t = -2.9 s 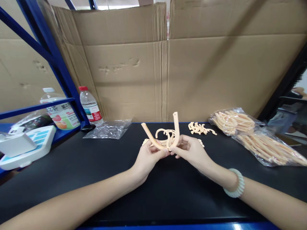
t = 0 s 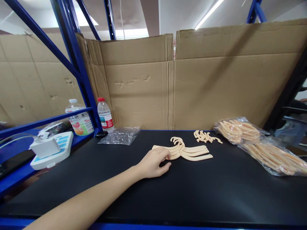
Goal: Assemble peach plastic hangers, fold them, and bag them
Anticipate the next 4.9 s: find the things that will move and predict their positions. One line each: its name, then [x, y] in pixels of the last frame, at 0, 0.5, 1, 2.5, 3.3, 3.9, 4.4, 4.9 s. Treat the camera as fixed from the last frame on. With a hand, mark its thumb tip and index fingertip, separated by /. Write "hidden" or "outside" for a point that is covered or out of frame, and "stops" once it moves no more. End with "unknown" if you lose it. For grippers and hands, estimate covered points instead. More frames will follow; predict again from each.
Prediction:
peach plastic folding hanger: [181, 153] [181, 153] [181, 154] hidden [175, 138] stops
peach plastic folding hanger: [181, 150] [181, 150] [182, 150] hidden [174, 136] stops
peach plastic folding hanger: [180, 148] [180, 148] [181, 149] hidden [175, 134] stops
peach plastic folding hanger: [178, 146] [178, 146] [179, 147] hidden [174, 133] stops
left hand: [169, 164]/[169, 163] [168, 163]/[168, 162] [182, 176]/[181, 154] unknown

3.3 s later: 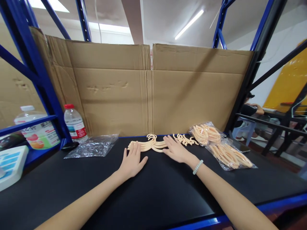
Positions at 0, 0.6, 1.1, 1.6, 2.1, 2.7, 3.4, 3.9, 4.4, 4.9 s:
peach plastic folding hanger: [152, 147] [153, 145] [153, 146] [153, 146] [153, 148] [156, 151] [150, 148] [147, 149] stops
small peach hanger end piece: hidden hidden hidden [184, 137] [181, 130] [181, 130] [179, 144] [176, 146] stops
left hand: [147, 156]/[141, 144] [149, 157]/[144, 145] [145, 156]/[147, 148] [144, 156]/[145, 149] [144, 156]/[145, 153] [146, 156]/[148, 157] [141, 156]/[143, 153] [140, 156]/[142, 155] stops
right hand: [163, 149]/[164, 138] [162, 149]/[161, 140] [181, 142]/[178, 141] [180, 135]/[178, 136] [180, 127]/[179, 128] [172, 138]/[175, 129] [173, 148]/[176, 150] [172, 152]/[174, 154] stops

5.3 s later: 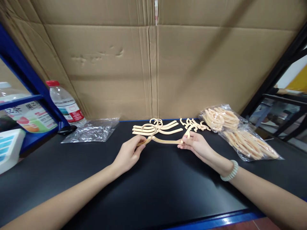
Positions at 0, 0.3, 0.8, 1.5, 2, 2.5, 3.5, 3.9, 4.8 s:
peach plastic folding hanger: [152, 137] [151, 132] [151, 137] [157, 148] [154, 148] stops
small peach hanger end piece: [189, 132] [190, 132] [193, 135] [196, 145] stops
left hand: [145, 144]/[147, 143] [145, 144]/[148, 140] [139, 145]/[141, 146] [134, 150]/[136, 153] [134, 143]/[133, 144] [133, 139]/[136, 138] [133, 140]/[138, 134] [128, 143]/[138, 135] [129, 140]/[138, 136]
right hand: [181, 137]/[185, 140] [181, 135]/[185, 137] [196, 132]/[194, 129] [196, 144]/[198, 144] [195, 145]/[197, 144] [190, 130]/[191, 133] [191, 132]/[190, 134] [190, 133]/[189, 135] [184, 133]/[178, 131]

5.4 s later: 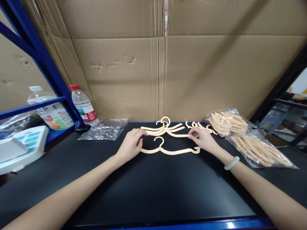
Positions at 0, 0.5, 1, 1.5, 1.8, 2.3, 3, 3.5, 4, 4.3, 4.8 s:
small peach hanger end piece: hidden hidden hidden [194, 128] [195, 128] [195, 127] [201, 123] [201, 126] [198, 129] [197, 130] [199, 126]
left hand: [141, 139]/[148, 137] [149, 140]/[153, 129] [147, 138]/[151, 139] [148, 139]/[152, 139] [148, 139]/[153, 140] [147, 139]/[152, 139] [147, 139]/[152, 139] [148, 140]/[153, 140] stops
right hand: [189, 136]/[190, 137] [190, 134]/[195, 135] [198, 127]/[198, 127] [198, 133]/[189, 132] [194, 134]/[190, 137] [201, 124]/[197, 124] [192, 135]/[193, 128] [193, 133]/[193, 136] [190, 137]/[193, 139] [191, 137]/[194, 140] [191, 137]/[196, 138]

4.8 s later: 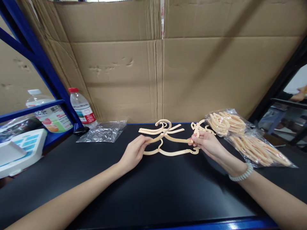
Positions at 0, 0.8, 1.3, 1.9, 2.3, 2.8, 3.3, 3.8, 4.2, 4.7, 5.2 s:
peach plastic folding hanger: [164, 134] [164, 131] [159, 129] [159, 150] [158, 149] [159, 149] [164, 147] [163, 144] stops
small peach hanger end piece: [197, 127] [201, 126] [203, 127] [198, 146] [199, 150] [194, 152] [197, 148] [197, 147] [196, 147] [199, 144] [199, 144]
left hand: [147, 143]/[152, 142] [151, 146]/[156, 140] [146, 141]/[151, 137] [140, 150]/[138, 153] [140, 153]/[137, 155] [140, 158]/[145, 153] [148, 153]/[151, 152] [149, 151]/[153, 149] [148, 151]/[151, 148] [139, 138]/[142, 139] [135, 139]/[139, 142]
right hand: [189, 138]/[194, 139] [190, 136]/[195, 136] [198, 127]/[195, 129] [199, 145]/[200, 145] [199, 155]/[201, 154] [189, 150]/[186, 145] [189, 152]/[187, 150] [187, 149]/[186, 147] [187, 148]/[186, 147] [190, 137]/[188, 135] [196, 130]/[196, 132]

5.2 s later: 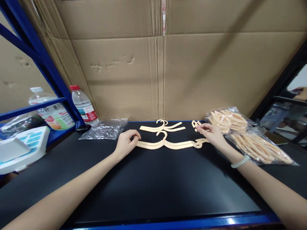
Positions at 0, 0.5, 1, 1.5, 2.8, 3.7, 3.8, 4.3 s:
peach plastic folding hanger: [163, 128] [163, 128] [163, 128] [163, 129] [165, 124] [168, 130] [169, 130] [169, 124]
small peach hanger end piece: hidden hidden [199, 127] [198, 126] [206, 118] [199, 124] [199, 123] [206, 121]
left hand: [136, 137]/[140, 139] [137, 136]/[140, 140] [143, 132]/[145, 126] [142, 133]/[145, 132] [144, 134]/[148, 133] [144, 136]/[148, 137] [145, 136]/[148, 137] [150, 140]/[152, 138]

